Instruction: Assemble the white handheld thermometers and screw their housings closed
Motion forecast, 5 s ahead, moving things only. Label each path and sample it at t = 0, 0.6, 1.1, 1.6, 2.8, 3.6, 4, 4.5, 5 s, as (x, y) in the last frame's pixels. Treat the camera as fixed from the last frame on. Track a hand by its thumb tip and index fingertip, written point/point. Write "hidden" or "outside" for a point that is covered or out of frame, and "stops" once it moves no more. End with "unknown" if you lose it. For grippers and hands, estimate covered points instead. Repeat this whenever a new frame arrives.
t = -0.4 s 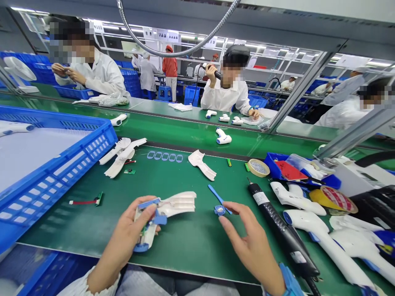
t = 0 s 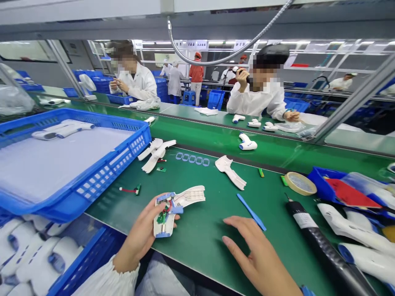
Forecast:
white thermometer housing with electronics: (175, 206) (193, 216) (198, 211) (198, 218) (214, 228) (219, 219) (221, 215) (223, 261) (208, 224)
white housing cover half: (230, 171) (230, 171) (230, 171) (232, 166) (216, 235) (222, 229) (224, 223) (222, 267) (211, 227)
left hand: (167, 202)/(169, 195) (186, 199)/(188, 201) (193, 198)/(194, 198) (187, 199)/(194, 199) (215, 233)/(212, 213) (210, 232)/(217, 213) (214, 222)/(216, 208) (210, 255)/(226, 235) (216, 220)/(213, 211)
right hand: (228, 237)/(225, 223) (240, 224)/(237, 208) (247, 226)/(239, 211) (238, 177)/(236, 170) (240, 244)/(231, 232) (234, 228)/(226, 212) (230, 215)/(224, 201) (225, 272)/(211, 250) (258, 225)/(247, 217)

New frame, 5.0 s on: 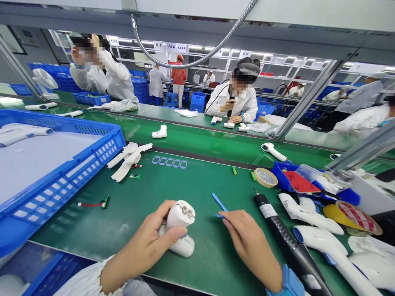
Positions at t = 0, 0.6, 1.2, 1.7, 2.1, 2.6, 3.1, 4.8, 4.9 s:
white thermometer housing with electronics: (177, 229) (192, 225) (200, 217) (211, 216) (202, 231) (187, 236) (186, 234) (195, 202) (196, 203)
white housing cover half: (179, 233) (194, 232) (203, 221) (214, 220) (204, 234) (191, 238) (188, 237) (198, 201) (199, 201)
blue battery cap: (221, 216) (213, 228) (218, 221) (245, 213) (244, 209) (219, 246) outside (189, 171) (190, 172)
left hand: (184, 224)/(184, 215) (200, 235)/(205, 222) (205, 224)/(209, 214) (206, 225)/(208, 212) (203, 206)/(206, 207) (178, 186)/(188, 209) (192, 184)/(190, 218) (201, 172)/(203, 182) (202, 172)/(204, 182)
right hand: (227, 222)/(218, 216) (214, 221)/(210, 221) (209, 223)/(205, 205) (215, 215)/(212, 205) (225, 218)/(219, 197) (173, 275)/outside (153, 290)/(164, 294) (243, 170)/(245, 166) (242, 170)/(244, 167)

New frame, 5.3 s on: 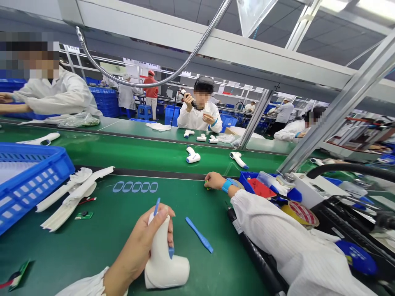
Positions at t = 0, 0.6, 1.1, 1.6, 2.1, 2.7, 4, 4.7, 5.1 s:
white thermometer housing with electronics: (162, 255) (147, 282) outside outside outside outside (167, 264) hidden hidden
white housing cover half: (162, 257) (147, 285) outside outside outside outside (168, 261) hidden hidden
blue battery cap: (157, 206) (162, 204) (166, 209) (173, 215) (165, 207) (161, 212) hidden hidden hidden
green battery: hidden (165, 216) (168, 223) (174, 233) (163, 226) (160, 226) hidden hidden hidden
green battery: (207, 186) (173, 215) (176, 220) (180, 228) (167, 215) (159, 232) hidden hidden hidden
black electric screwdriver: (256, 252) (256, 252) (256, 252) (256, 252) (256, 252) (256, 252) (259, 260) (331, 277) outside
left hand: (168, 204)/(171, 215) (166, 203)/(171, 219) (169, 208)/(174, 222) (175, 213)/(178, 225) (162, 204)/(172, 243) (158, 201)/(171, 239) (203, 290)/(206, 261) (237, 184)/(233, 180) (238, 180)/(234, 179)
right hand: (202, 179)/(203, 179) (169, 209)/(167, 204) (172, 214)/(167, 212) (179, 225)/(174, 227) (163, 212)/(174, 203) (167, 211)/(161, 211) (259, 260)/(248, 261) unknown

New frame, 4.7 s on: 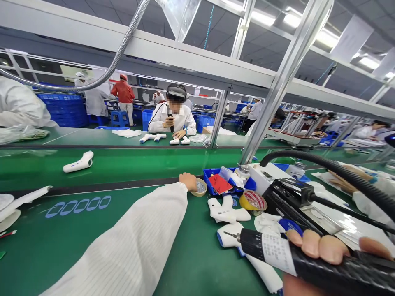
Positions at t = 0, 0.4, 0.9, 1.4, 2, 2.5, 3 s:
white housing cover half: hidden hidden outside outside outside outside (60, 295)
black electric screwdriver: (248, 263) (307, 262) (297, 269) hidden hidden hidden (53, 275)
left hand: (199, 183)/(197, 180) (200, 179)/(198, 178) (194, 183)/(195, 183) outside/(133, 282) outside outside outside/(131, 285)

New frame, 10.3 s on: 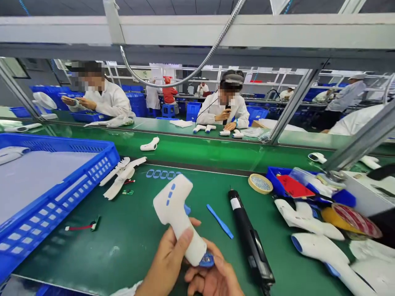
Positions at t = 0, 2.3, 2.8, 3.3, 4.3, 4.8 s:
white thermometer housing with electronics: (179, 217) hidden hidden (182, 225) (179, 223) hidden
blue battery cap: (207, 260) hidden hidden (215, 263) hidden hidden
black electric screwdriver: (250, 237) (250, 237) (264, 231) (301, 217) (201, 204) hidden

